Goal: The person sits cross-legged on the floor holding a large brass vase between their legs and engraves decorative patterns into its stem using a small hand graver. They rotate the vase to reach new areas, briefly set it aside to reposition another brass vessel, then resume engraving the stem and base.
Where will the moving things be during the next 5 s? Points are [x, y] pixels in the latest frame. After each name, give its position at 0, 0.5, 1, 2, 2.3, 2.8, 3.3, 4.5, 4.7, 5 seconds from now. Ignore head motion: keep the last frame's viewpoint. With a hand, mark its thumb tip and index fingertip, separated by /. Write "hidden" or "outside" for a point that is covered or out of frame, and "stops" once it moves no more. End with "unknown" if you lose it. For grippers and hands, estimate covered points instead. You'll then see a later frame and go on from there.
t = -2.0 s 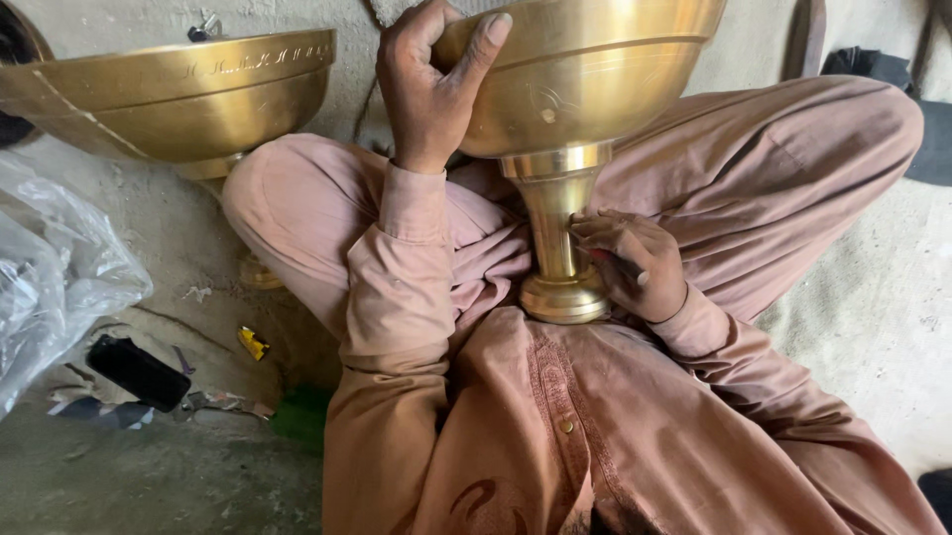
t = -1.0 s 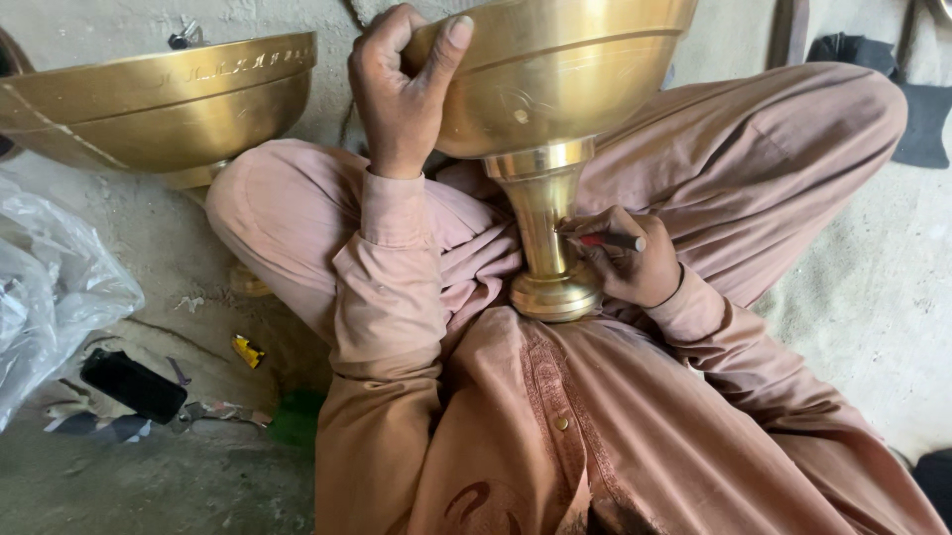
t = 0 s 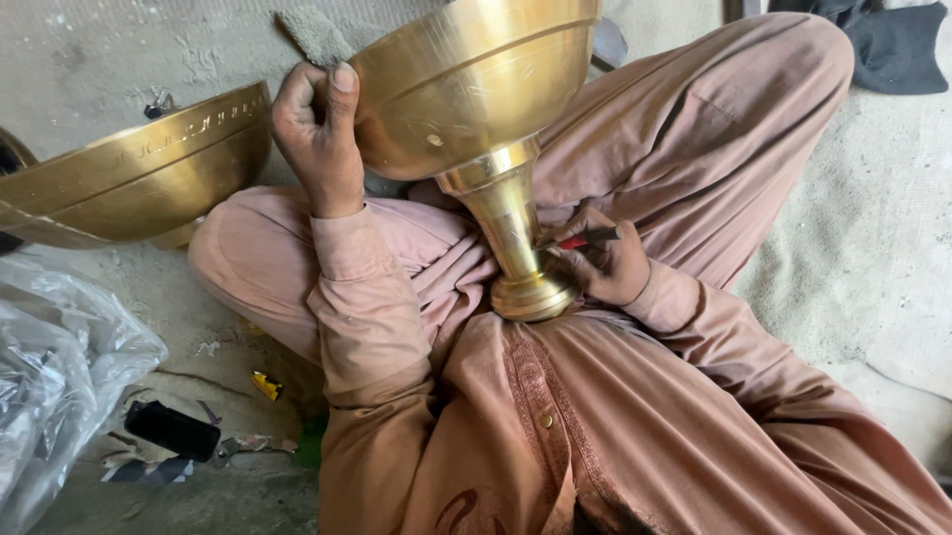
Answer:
small red and black hand graver: [580, 239] [584, 240] [603, 239] [572, 251] [565, 261] [562, 291] [594, 242] [564, 241] [567, 240] [579, 245]
left hand: [343, 71]/[335, 116] [360, 32]/[361, 43] [463, 55]/[421, 55] [392, 97]/[356, 96] [391, 97]/[362, 100] [393, 94]/[359, 97] [518, 33]/[454, 19] unknown
right hand: [561, 252]/[559, 240] [563, 252]/[563, 242] [576, 248]/[583, 239] [550, 249]/[558, 244] [542, 265]/[542, 260] [544, 290]/[541, 280] [581, 245]/[580, 227] [558, 245]/[554, 230] [560, 247]/[554, 233] [574, 253]/[555, 235]

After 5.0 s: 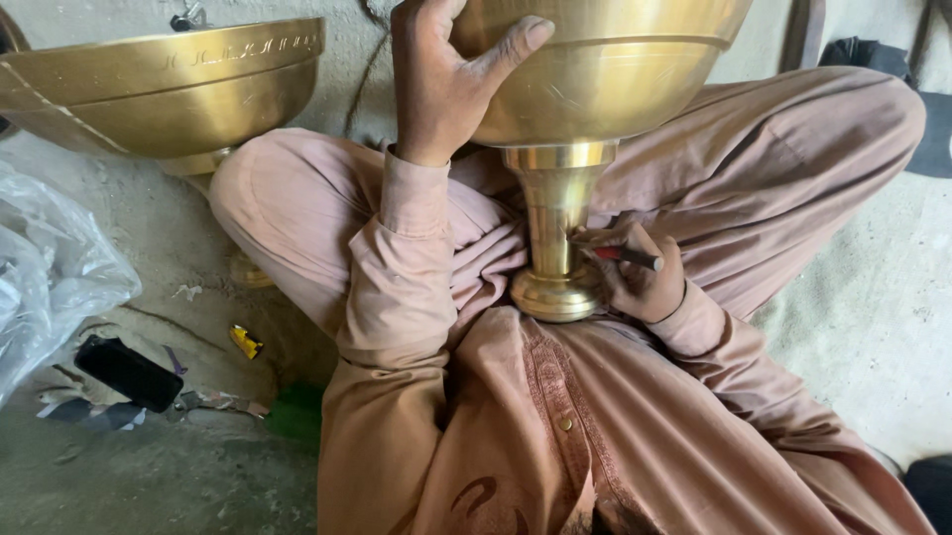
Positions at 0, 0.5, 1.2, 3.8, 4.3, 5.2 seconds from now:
large brass vase with stem: [571, 111] [572, 111] [574, 116] [556, 120] [549, 117] [558, 112]
brass vase with engraved rim: [176, 110] [176, 110] [176, 110] hidden [120, 106] [204, 84]
small red and black hand graver: [614, 254] [619, 260] [630, 279] [590, 289] [584, 288] [613, 252]
left hand: [546, 31]/outside [535, 30]/outside [512, 48]/outside unknown
right hand: [606, 261]/[593, 240] [601, 264]/[600, 249] [605, 281]/[600, 270] [573, 294]/[573, 289] [572, 294]/[566, 290] [599, 269]/[605, 263]

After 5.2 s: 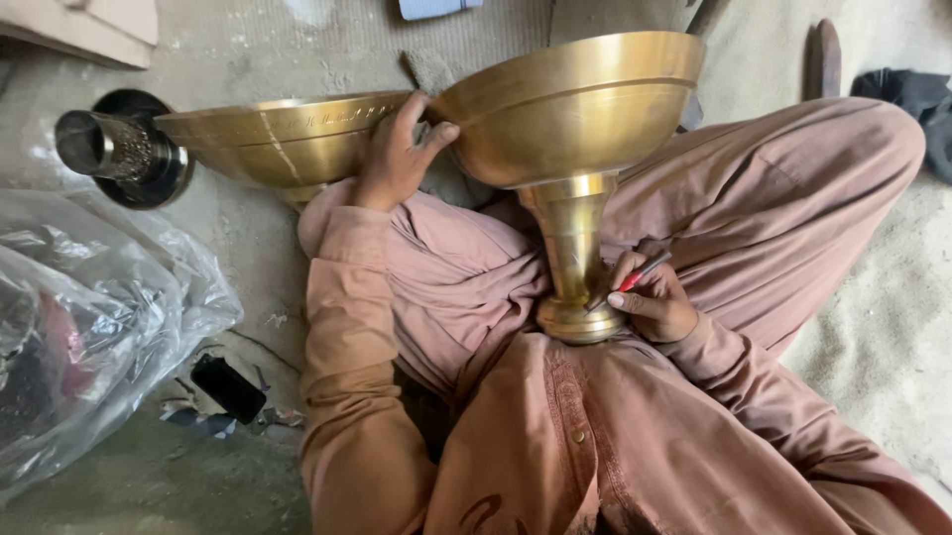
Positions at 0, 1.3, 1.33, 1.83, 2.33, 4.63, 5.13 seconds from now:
large brass vase with stem: [565, 156] [543, 165] [543, 165] [542, 166] [541, 164] hidden hidden
small red and black hand graver: [631, 279] [624, 288] [624, 288] [619, 304] [623, 306] [613, 275] [622, 279]
left hand: [459, 124]/[438, 102] [494, 116]/[451, 102] [494, 117]/[451, 100] [500, 118]/[453, 108] [501, 113]/[459, 90] unknown
right hand: [618, 295]/[623, 289] [602, 280]/[609, 279] [602, 280]/[610, 279] [600, 300]/[611, 301] [602, 299]/[614, 303] [612, 281]/[607, 266] [610, 282]/[608, 270]

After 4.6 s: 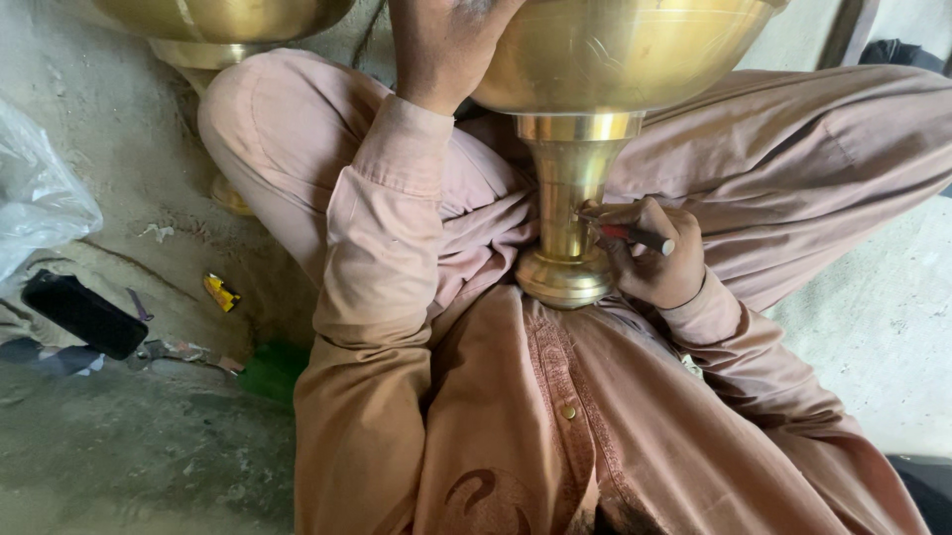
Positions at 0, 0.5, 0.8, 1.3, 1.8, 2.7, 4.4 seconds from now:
large brass vase with stem: hidden hidden [592, 83] [591, 81] [617, 75] [588, 81] [598, 78]
small red and black hand graver: [619, 233] [626, 239] [630, 246] [632, 254] [651, 233] [617, 249] [635, 253]
right hand: [615, 239]/[616, 223] [610, 240]/[613, 227] [610, 248]/[611, 230] [610, 257]/[609, 243] [620, 233]/[635, 222] [592, 236]/[607, 242] [621, 252]/[622, 232]

